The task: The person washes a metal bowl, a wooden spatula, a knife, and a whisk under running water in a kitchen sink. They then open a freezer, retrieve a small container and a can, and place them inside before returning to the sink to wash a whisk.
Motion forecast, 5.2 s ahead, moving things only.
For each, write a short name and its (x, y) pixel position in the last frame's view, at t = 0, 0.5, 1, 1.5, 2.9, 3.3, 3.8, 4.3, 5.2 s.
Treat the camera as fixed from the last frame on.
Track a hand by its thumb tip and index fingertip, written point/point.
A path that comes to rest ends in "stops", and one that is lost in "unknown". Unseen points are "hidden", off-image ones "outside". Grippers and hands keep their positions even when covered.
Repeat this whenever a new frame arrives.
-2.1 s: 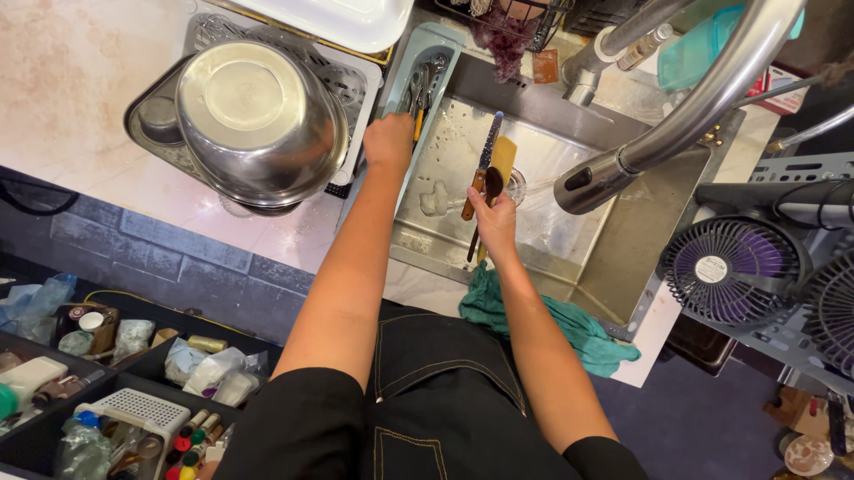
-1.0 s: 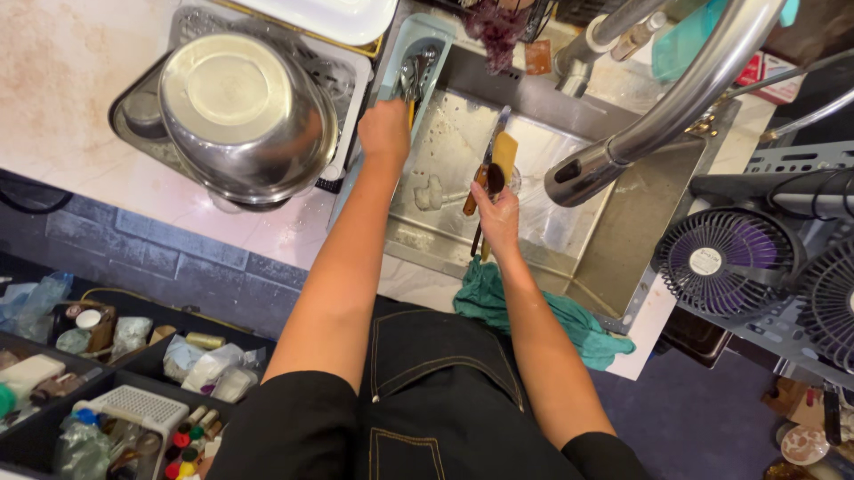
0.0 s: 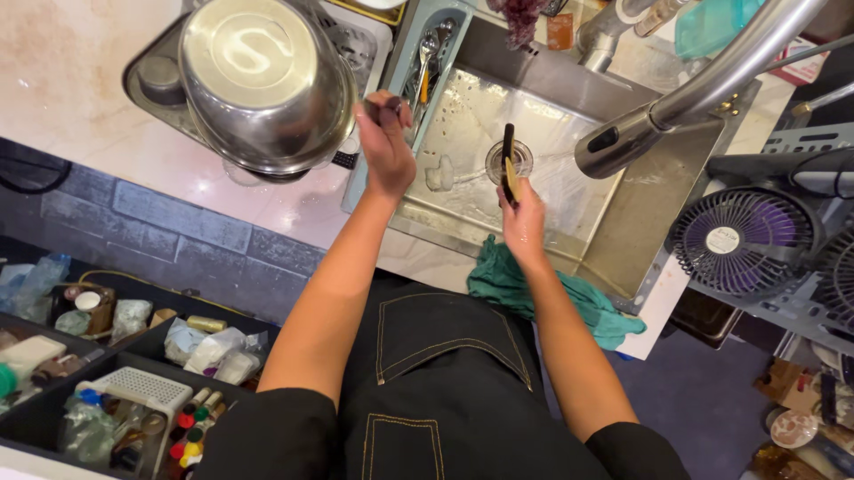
wooden spatula and wood-handled serrated knife: (510, 168) (512, 131) (438, 99) (418, 85) (410, 92) stops
dark wooden spoon: (508, 155) (499, 149) (419, 115) (397, 90) (400, 96) (402, 106) (430, 112) (434, 121) (441, 138)
pair of steel table knives: (383, 111) (324, 87) (328, 113) (339, 113) (472, 184) (476, 181) (521, 186) (591, 226) (580, 216)
left hand: (390, 108)/(392, 107) (329, 92)/(337, 89) (331, 123)/(339, 121) (339, 122)/(346, 121) (401, 152)/(401, 137) (398, 166)/(403, 160) (422, 158)/(417, 126) (558, 170)/(549, 169) (430, 174)/(428, 154)
right hand: (503, 189)/(510, 181) (484, 134)/(488, 126) (406, 122)/(418, 103) (396, 107)/(412, 91) (463, 202)/(453, 213) (467, 200)/(461, 205) (508, 204)/(504, 204) (573, 238)/(569, 237) (619, 106)/(607, 94)

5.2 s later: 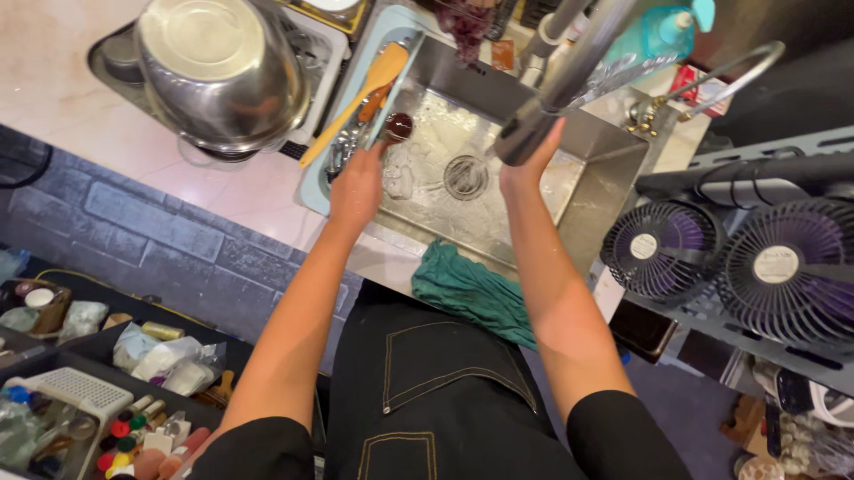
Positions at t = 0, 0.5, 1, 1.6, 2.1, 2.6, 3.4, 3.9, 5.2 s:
dark wooden spoon: (392, 133) (343, 142) hidden hidden hidden hidden hidden hidden hidden
pair of steel table knives: (526, 222) (523, 219) (508, 223) (293, 233) (52, 244) outside outside outside hidden
left hand: (380, 167)/(380, 148) (345, 172)/(349, 147) (442, 248)/(440, 236) (239, 349)/(252, 325) (15, 253)/(20, 251) outside outside outside outside
right hand: (557, 118)/(548, 108) (535, 190)/(535, 201) (526, 243)/(532, 244) unknown

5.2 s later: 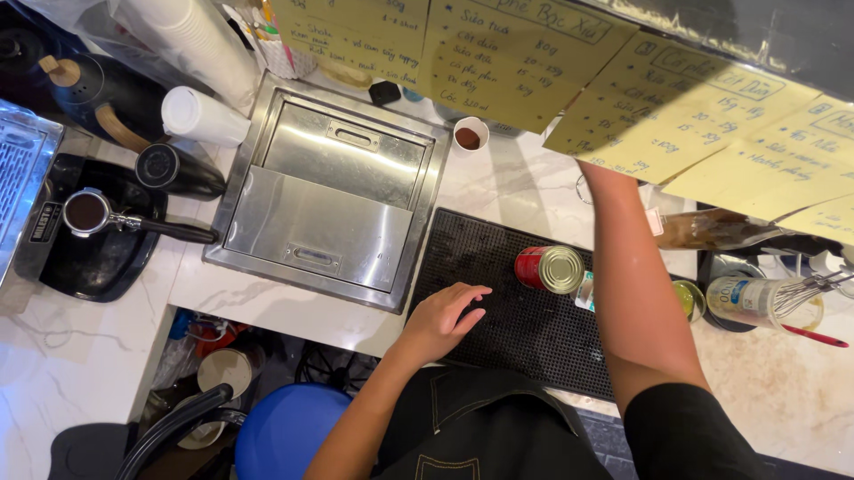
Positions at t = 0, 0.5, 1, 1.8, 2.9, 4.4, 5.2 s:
stack of white yogurt cups: (587, 291) (587, 291) (587, 291) (600, 288) outside outside (575, 425)
steel-framed glass fridge door: hidden hidden hidden hidden hidden (585, 383) (634, 417)
left hand: (483, 313)/(487, 291) (476, 319)/(480, 298) (513, 356)/(511, 343) (572, 285)/(564, 269) outside outside/(622, 468) (566, 413)/(570, 419)
right hand: (572, 90)/(597, 71) (488, 121)/(515, 95) (556, 356)/(558, 347) (619, 285)/(607, 266) outside (590, 404)/(583, 396) (597, 459)/(626, 460)

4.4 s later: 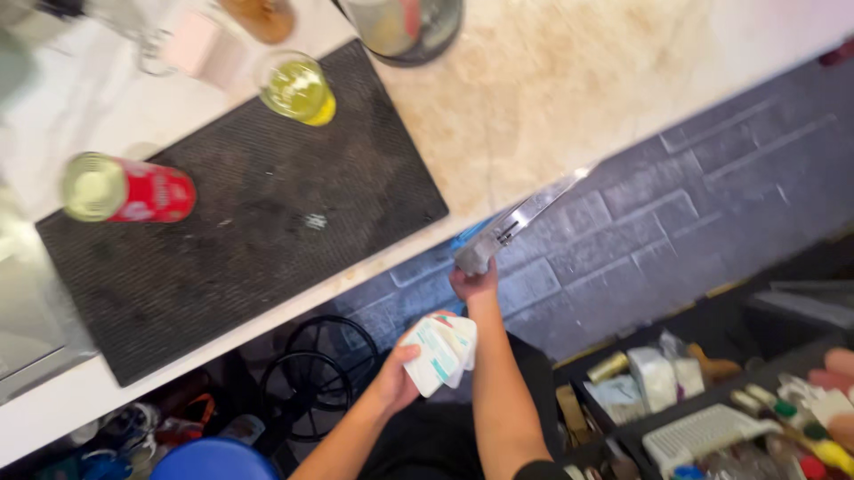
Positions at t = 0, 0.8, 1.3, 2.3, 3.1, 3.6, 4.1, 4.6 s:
stack of white yogurt cups: (439, 352) (502, 279) (490, 263) (493, 256) (496, 251) (434, 268) (417, 281) (407, 288)
steel-framed glass fridge door: (518, 224) (600, 212) stops
steel-framed glass fridge door with stickers: hidden (338, 272) (338, 272) (338, 272) (354, 309) (303, 356) stops
left hand: (417, 348)/(451, 319) (488, 275)/(505, 275) (477, 257)/(490, 252) (463, 255)/(476, 245) (466, 310)/(464, 297) (455, 354)/(454, 344) (422, 367)/(417, 360) (361, 381)/(341, 381)
right hand: (492, 250)/(478, 250) (533, 298)/(564, 275) (479, 284)/(495, 264) (481, 277)/(506, 260) (493, 257)/(524, 244) (439, 277)/(456, 253) (428, 290)/(437, 268) (424, 297)/(429, 274)

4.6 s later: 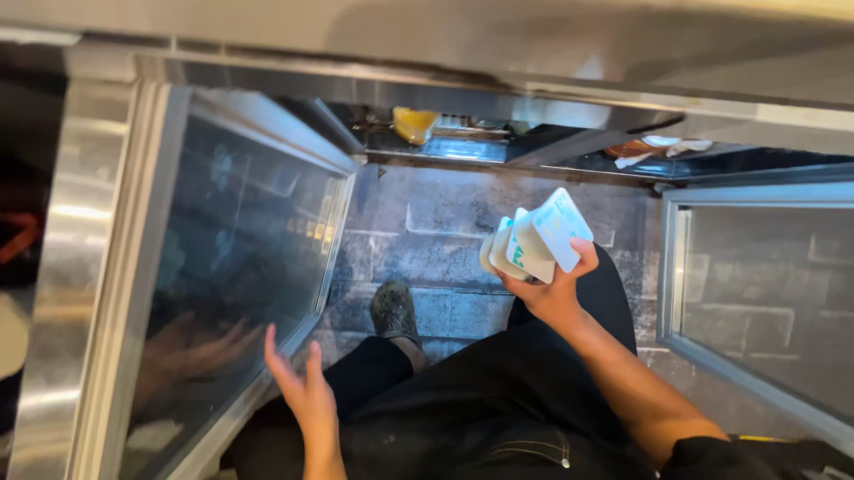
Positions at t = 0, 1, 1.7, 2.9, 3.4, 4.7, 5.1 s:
stack of white yogurt cups: (538, 240) (543, 247) (570, 253) (567, 254) (577, 186) hidden hidden
left hand: (315, 343)/(279, 325) (514, 225)/(535, 224) (555, 227)/(575, 234) (543, 226)/(547, 204) (505, 191)/(521, 179) (515, 194)/(518, 203) unknown
right hand: (502, 268)/(557, 238) (516, 279)/(563, 252) (559, 258)/(595, 244) (534, 277)/(586, 264) (529, 218)/(616, 199) (510, 97)/(564, 62) (653, 255)/(686, 247)

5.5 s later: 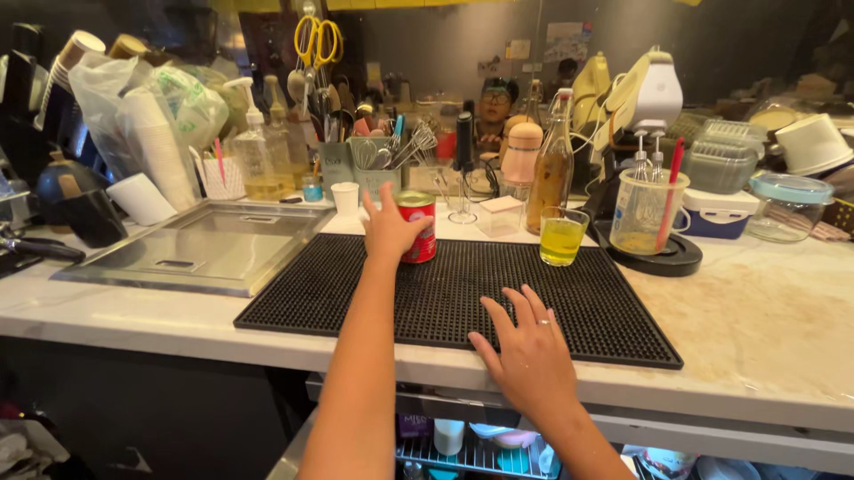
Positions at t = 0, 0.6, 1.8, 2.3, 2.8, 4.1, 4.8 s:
red tin can: (415, 227) (437, 242) (526, 454) hidden hidden hidden hidden
steel-framed glass fridge door with stickers: (296, 453) (296, 453) (296, 453) (296, 453) (296, 453) outside (371, 479)
left hand: (431, 219)/(394, 178) (459, 235)/(422, 197) outside/(497, 470) outside/(477, 472) (493, 445)/(493, 446) outside outside
right hand: (474, 334)/(486, 299) (485, 341)/(495, 312) (491, 470)/(553, 451) unknown

